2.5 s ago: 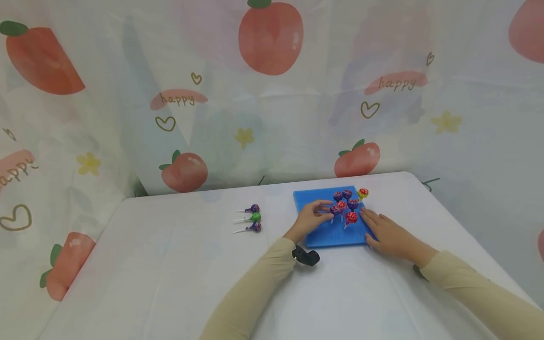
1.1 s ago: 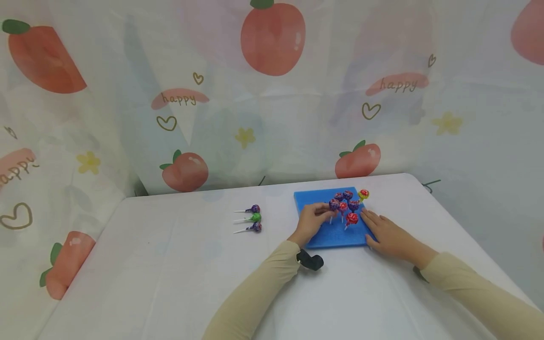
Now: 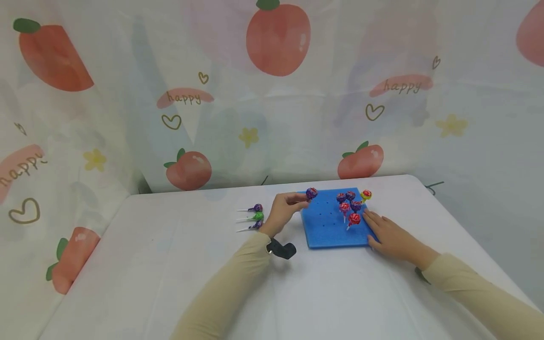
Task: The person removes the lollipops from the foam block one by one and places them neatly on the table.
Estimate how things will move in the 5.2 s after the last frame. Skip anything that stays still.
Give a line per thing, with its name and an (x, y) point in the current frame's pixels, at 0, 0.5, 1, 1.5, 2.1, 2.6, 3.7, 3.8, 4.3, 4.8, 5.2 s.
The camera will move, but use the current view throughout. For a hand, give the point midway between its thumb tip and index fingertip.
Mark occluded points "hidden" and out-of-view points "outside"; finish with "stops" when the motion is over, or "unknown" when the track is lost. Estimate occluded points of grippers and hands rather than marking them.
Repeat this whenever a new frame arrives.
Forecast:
purple lollipop: (311, 194) (281, 185) (259, 181) (252, 192) (256, 200) stops
left hand: (318, 200) (287, 191) (263, 186) (255, 194) (259, 197) (259, 199) (247, 186) (246, 184) (271, 181) (322, 197) (349, 210)

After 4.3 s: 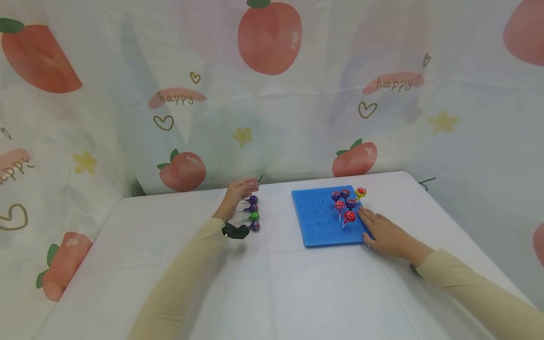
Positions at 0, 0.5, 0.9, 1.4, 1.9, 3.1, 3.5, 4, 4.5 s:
red lollipop: (350, 217) (350, 217) (350, 217) (350, 217) (350, 217) (342, 210) (318, 218) (294, 239) (267, 238)
left hand: (266, 181) (317, 195) (344, 208) (356, 217) (356, 220) (347, 215) (321, 220) (295, 234) (270, 233)

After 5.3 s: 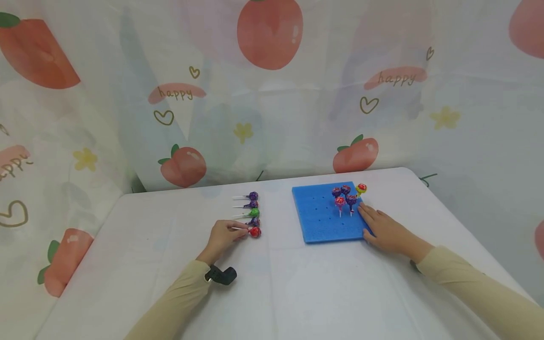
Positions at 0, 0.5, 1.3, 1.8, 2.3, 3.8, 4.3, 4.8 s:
left hand: (257, 230) (257, 233) (256, 232) (250, 209) (281, 192) (348, 202) stops

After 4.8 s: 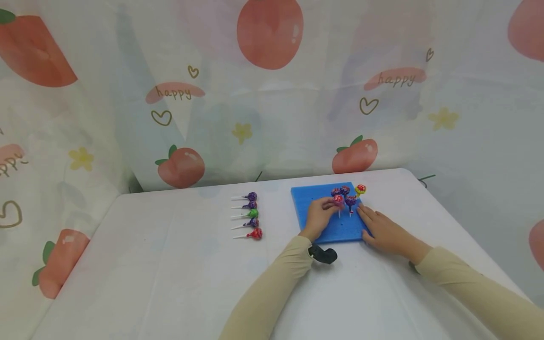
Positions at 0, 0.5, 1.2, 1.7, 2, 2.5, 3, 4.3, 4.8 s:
pink lollipop: (338, 200) (327, 193) (288, 178) (249, 179) (232, 182) (216, 187) (212, 197) (216, 198) (217, 199)
left hand: (348, 203) (341, 196) (302, 184) (261, 187) (241, 189) (224, 192) (216, 197) stops

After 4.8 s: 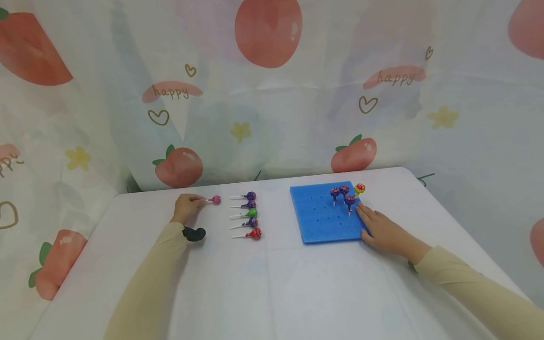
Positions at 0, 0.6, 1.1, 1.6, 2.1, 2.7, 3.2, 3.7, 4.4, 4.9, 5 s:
purple lollipop with red logo: (334, 192) (334, 192) (334, 192) (334, 192) (334, 192) (334, 192) (334, 192) (334, 193) (336, 193) (332, 184) (330, 181)
left hand: (215, 200) (218, 201) (211, 196) (212, 184) (265, 176) (324, 186) (338, 191) (345, 197) (345, 199) (342, 192) (340, 189)

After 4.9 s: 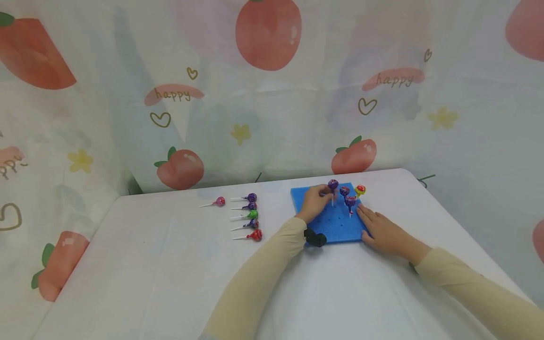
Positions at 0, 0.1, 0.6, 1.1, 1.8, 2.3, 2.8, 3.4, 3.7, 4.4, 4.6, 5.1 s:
purple lollipop with red logo: (332, 185) (330, 182) (317, 173) (303, 192) (270, 199) (230, 198) (218, 204) (223, 209) stops
left hand: (342, 193) (340, 190) (326, 182) (303, 186) (269, 194) (230, 196) (220, 202) (224, 206) (222, 207) (217, 207) (215, 205) (220, 194)

